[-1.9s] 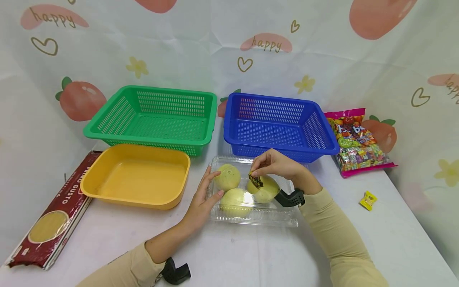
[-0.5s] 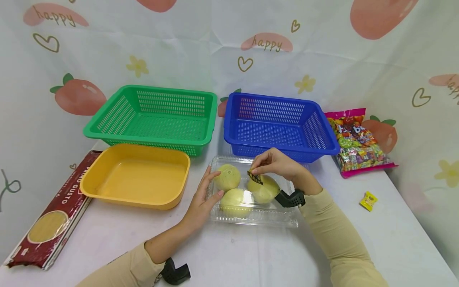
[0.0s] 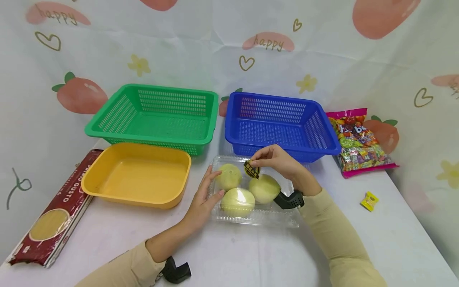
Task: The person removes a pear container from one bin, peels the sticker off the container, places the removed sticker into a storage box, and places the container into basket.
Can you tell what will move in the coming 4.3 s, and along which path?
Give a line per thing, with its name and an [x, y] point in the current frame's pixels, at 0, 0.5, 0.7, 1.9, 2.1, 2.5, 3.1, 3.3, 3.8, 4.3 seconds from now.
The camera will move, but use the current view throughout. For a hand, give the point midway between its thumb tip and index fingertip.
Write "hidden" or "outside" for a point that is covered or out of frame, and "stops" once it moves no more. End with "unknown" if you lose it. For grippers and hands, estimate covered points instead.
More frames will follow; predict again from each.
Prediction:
black and gold sticker: [252, 170] [252, 167] [252, 167] [247, 161] [244, 159] [231, 158] [204, 159] [196, 161] [177, 159] [162, 159]
right hand: [249, 164] [248, 163] [248, 162] [242, 157] [240, 155] [226, 153] [197, 153] [189, 155] [170, 155] [155, 155]

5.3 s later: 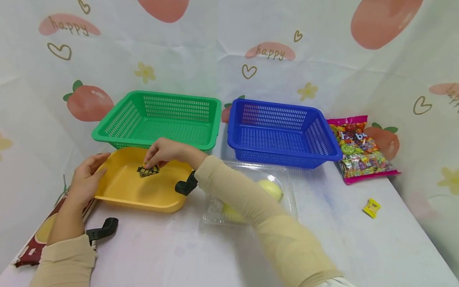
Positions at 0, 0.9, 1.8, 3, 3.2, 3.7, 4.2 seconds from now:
black and gold sticker: [148, 171] [139, 178] [140, 181] [144, 178] [147, 186] stops
right hand: [140, 167] [133, 172] [136, 176] [136, 173] [136, 172] [134, 170] [133, 168]

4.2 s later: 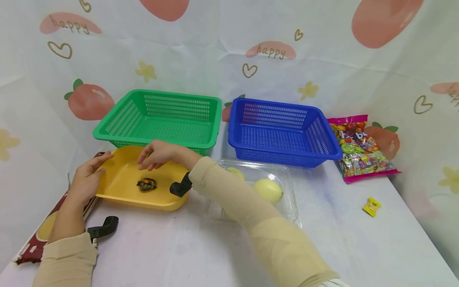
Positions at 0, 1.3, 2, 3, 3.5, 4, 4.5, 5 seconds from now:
left hand: [102, 160] [100, 158] [106, 144] [163, 150] [193, 162] [212, 179] [224, 196] [224, 196]
right hand: [134, 167] [179, 155] [220, 163] [263, 173] [274, 185] [281, 189] [284, 195] [277, 202]

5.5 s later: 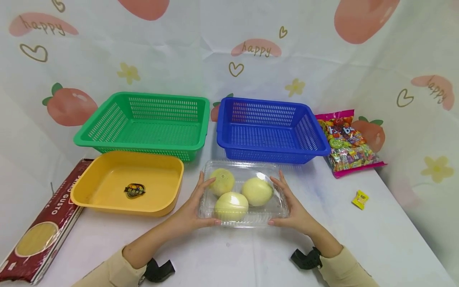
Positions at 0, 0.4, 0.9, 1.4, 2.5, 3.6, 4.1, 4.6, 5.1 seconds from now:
clear plastic container of pears: [242, 195] [242, 195] [243, 196] [244, 195] [231, 179] [200, 135] [183, 121] [168, 108] [162, 106]
left hand: [216, 200] [215, 200] [216, 203] [212, 202] [198, 184] [167, 136] [149, 117] [136, 99] [132, 92]
right hand: [268, 201] [268, 202] [269, 204] [272, 204] [260, 186] [232, 138] [211, 118] [195, 103] [183, 97]

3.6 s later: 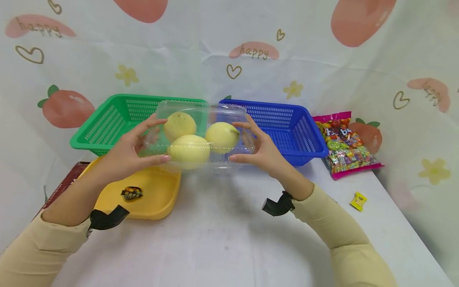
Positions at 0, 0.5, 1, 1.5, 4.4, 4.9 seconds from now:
clear plastic container of pears: [199, 137] [181, 123] [166, 110] [160, 108] [159, 126] [158, 128]
left hand: [165, 138] [147, 119] [133, 101] [129, 94] [133, 112] [133, 114]
right hand: [230, 140] [209, 120] [193, 104] [181, 99] [175, 114] [178, 115]

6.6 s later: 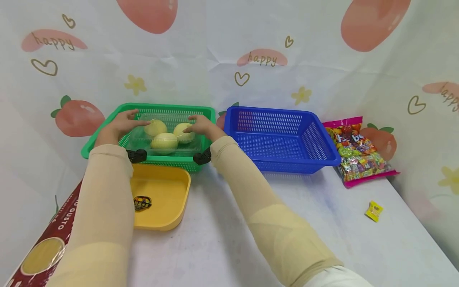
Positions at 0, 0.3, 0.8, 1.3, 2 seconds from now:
left hand: [140, 114] [140, 108] [137, 101] [128, 98] unknown
right hand: [181, 124] [185, 119] [196, 112] [222, 118] unknown

